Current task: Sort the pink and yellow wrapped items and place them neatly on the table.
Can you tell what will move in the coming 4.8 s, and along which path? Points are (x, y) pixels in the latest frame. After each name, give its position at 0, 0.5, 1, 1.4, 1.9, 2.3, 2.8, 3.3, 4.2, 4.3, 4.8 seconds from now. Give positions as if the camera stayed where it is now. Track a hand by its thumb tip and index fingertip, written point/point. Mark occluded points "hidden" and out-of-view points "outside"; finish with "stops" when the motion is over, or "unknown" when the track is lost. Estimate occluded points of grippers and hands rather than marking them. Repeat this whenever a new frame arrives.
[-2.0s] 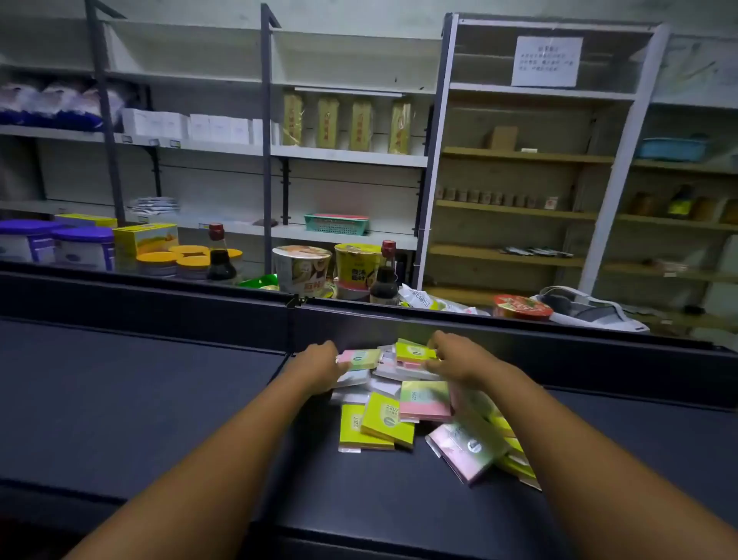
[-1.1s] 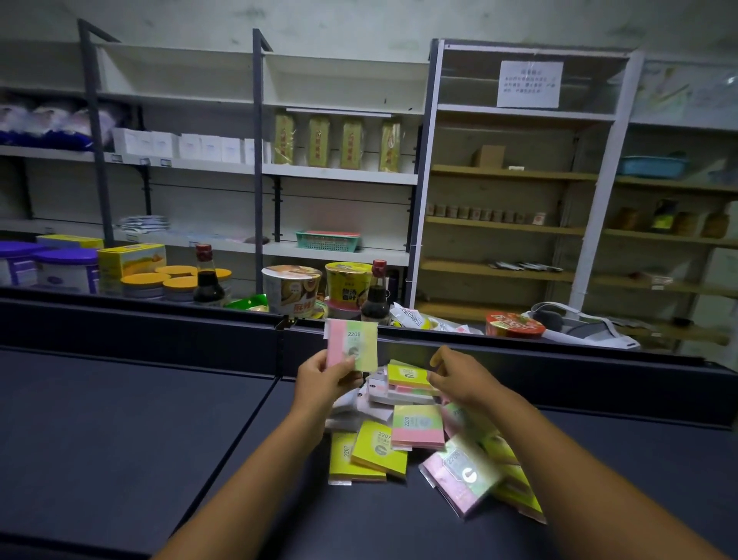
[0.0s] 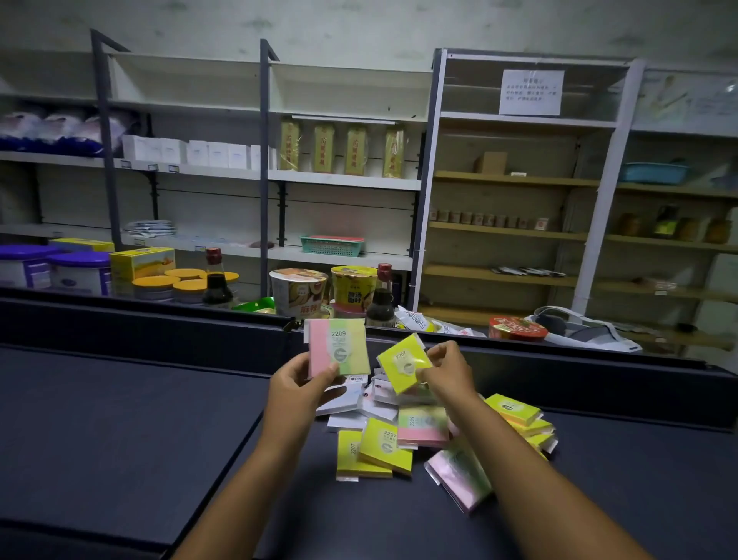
pink, green and yellow sticky note pack: (338, 346) (338, 399) (91, 462) outside outside outside outside outside outside stops
yellow sticky note pack: (405, 363) (442, 401) (316, 403) (36, 413) outside outside (21, 313) (14, 301) (61, 350) (61, 356) (70, 370)
left hand: (336, 364)/(336, 351) (319, 416)/(284, 386) (142, 464)/(94, 434) outside outside outside outside outside outside outside outside
right hand: (421, 373)/(429, 358) (459, 432)/(469, 393) (336, 438)/(344, 391) (50, 457)/(51, 403) outside (1, 339)/(3, 303) (15, 334)/(21, 303) (7, 318)/(9, 291) (50, 358)/(58, 338) (49, 364)/(58, 344) (50, 373)/(75, 361)

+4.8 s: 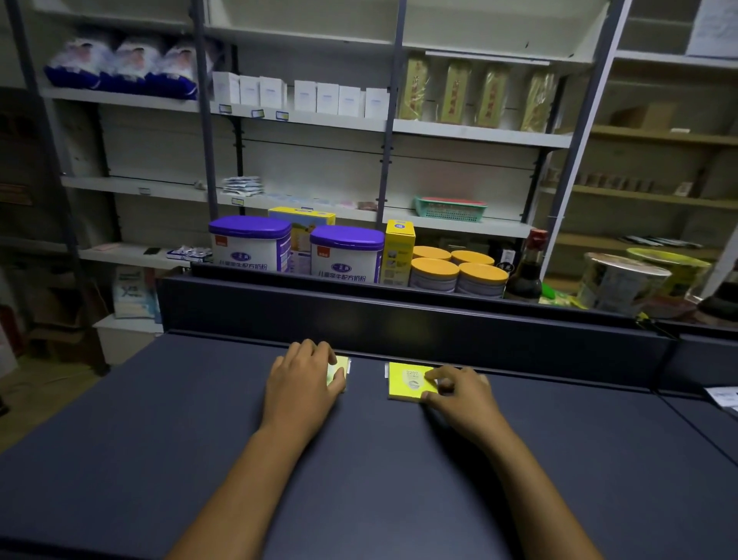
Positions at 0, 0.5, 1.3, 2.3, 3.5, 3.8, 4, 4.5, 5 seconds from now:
white note pack with blue stripe: (725, 398) (725, 398) (725, 398) (725, 398) outside outside outside outside outside
left hand: (341, 362)/(332, 356) (421, 373)/(409, 358) outside outside outside outside outside outside outside
right hand: (422, 391)/(426, 372) (514, 413)/(519, 384) outside outside outside outside outside outside outside

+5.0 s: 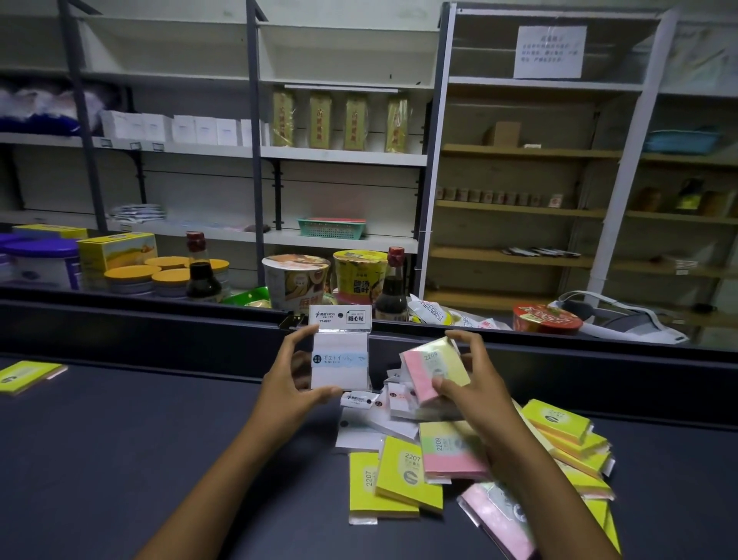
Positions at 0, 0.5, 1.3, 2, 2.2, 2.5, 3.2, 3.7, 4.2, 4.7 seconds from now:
white note pack with blue stripe: (340, 351) (250, 387) outside outside outside (47, 371) (137, 380) (122, 378) stops
pink, green and yellow sticky note pack: (435, 369) (392, 405) outside outside outside outside outside outside outside outside
left hand: (341, 394)/(320, 329) (244, 455)/(188, 370) outside outside outside outside (79, 398)/(89, 360) (60, 396)/(67, 374) outside outside
right hand: (436, 379)/(445, 335) (405, 431)/(419, 377) outside outside outside (30, 377)/(48, 324) (87, 360)/(100, 316) (79, 371)/(95, 325) outside/(13, 320) outside

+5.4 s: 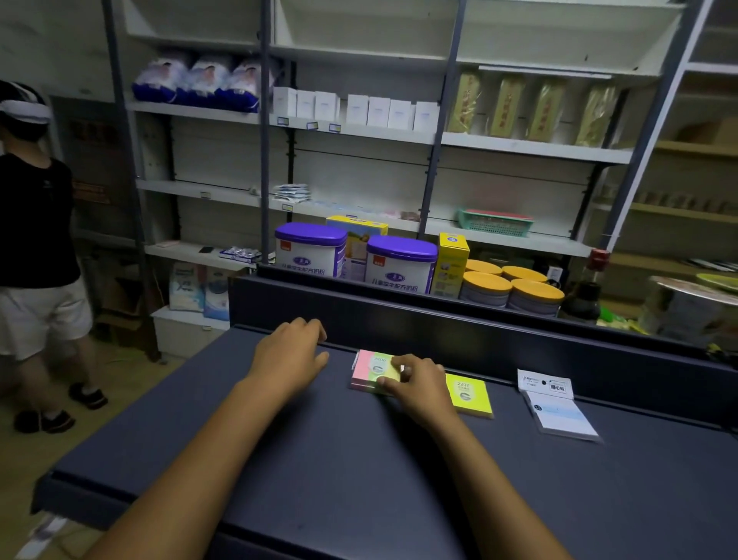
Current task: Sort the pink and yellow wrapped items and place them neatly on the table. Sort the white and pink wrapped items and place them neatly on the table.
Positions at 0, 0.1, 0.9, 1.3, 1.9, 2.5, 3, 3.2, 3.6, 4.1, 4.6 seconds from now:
left hand: (327, 347)/(323, 330) (332, 351)/(328, 332) (725, 483)/(693, 441) outside outside outside outside outside outside outside outside
right hand: (380, 374)/(393, 357) (380, 374)/(394, 356) outside outside outside outside outside outside outside outside outside

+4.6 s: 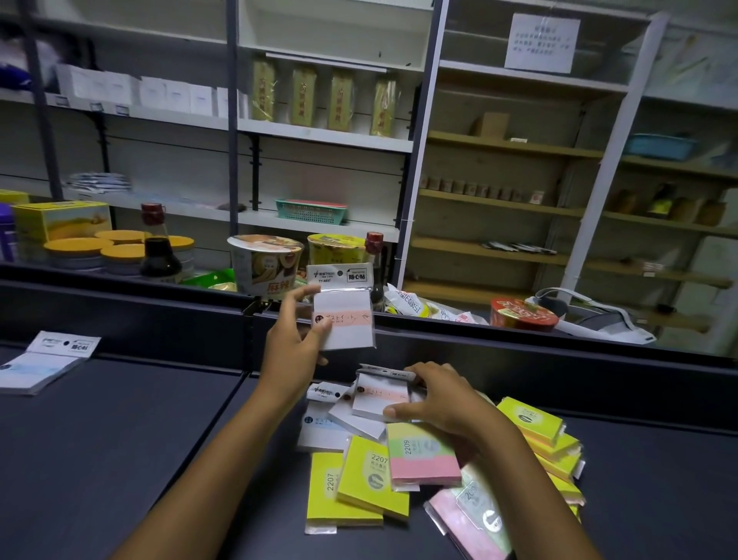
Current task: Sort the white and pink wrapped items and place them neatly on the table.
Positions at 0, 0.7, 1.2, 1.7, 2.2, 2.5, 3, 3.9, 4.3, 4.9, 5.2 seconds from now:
white note pack with pink stripe: (343, 308) (327, 301) (207, 344) outside outside outside outside (144, 372) (135, 378) (129, 393) (129, 393)
white note pack with pink stripe: (382, 393) (400, 352) (348, 363) (7, 442) outside outside outside (129, 309) (136, 317) (135, 363) (136, 375)
left hand: (325, 317)/(318, 287) (311, 315)/(297, 281) (175, 374)/(176, 352) outside outside outside outside (109, 384)/(126, 361) (101, 376)/(116, 358) (53, 340)/(58, 326) (54, 345)/(62, 329)
right hand: (383, 410)/(399, 376) (412, 360)/(435, 318) (366, 385)/(366, 359) (52, 491)/(0, 445) outside outside outside (134, 328)/(133, 298) (144, 337)/(135, 307) (141, 375)/(137, 354) (142, 385)/(132, 371)

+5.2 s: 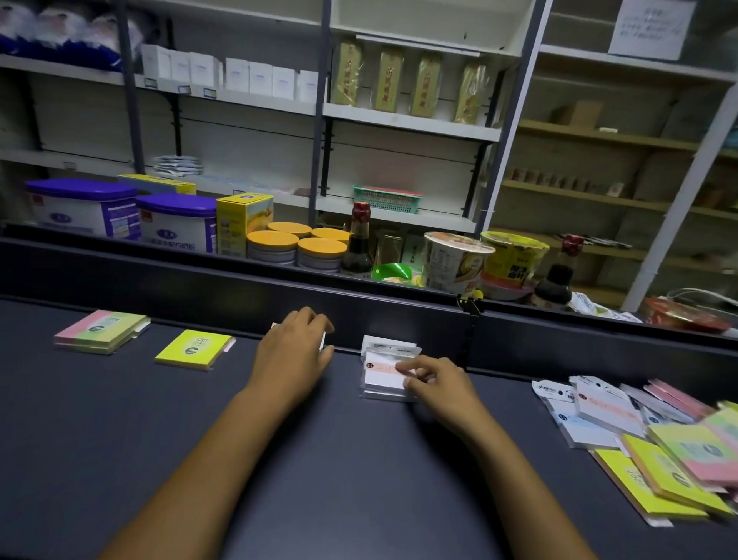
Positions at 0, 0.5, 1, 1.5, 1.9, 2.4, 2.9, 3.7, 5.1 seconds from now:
pink, green and yellow sticky note pack: (698, 453) (698, 453) (698, 453) (698, 453) (698, 453) (707, 447) (714, 400) (698, 392) outside
left hand: (331, 340)/(330, 324) (362, 355)/(363, 343) (556, 434)/(544, 408) outside outside/(712, 426) (728, 477)/(664, 416) (701, 421)/(678, 350) (674, 381)/(667, 366) outside
right hand: (406, 378)/(394, 365) (441, 394)/(443, 377) (643, 492)/(651, 460) outside outside outside outside outside outside

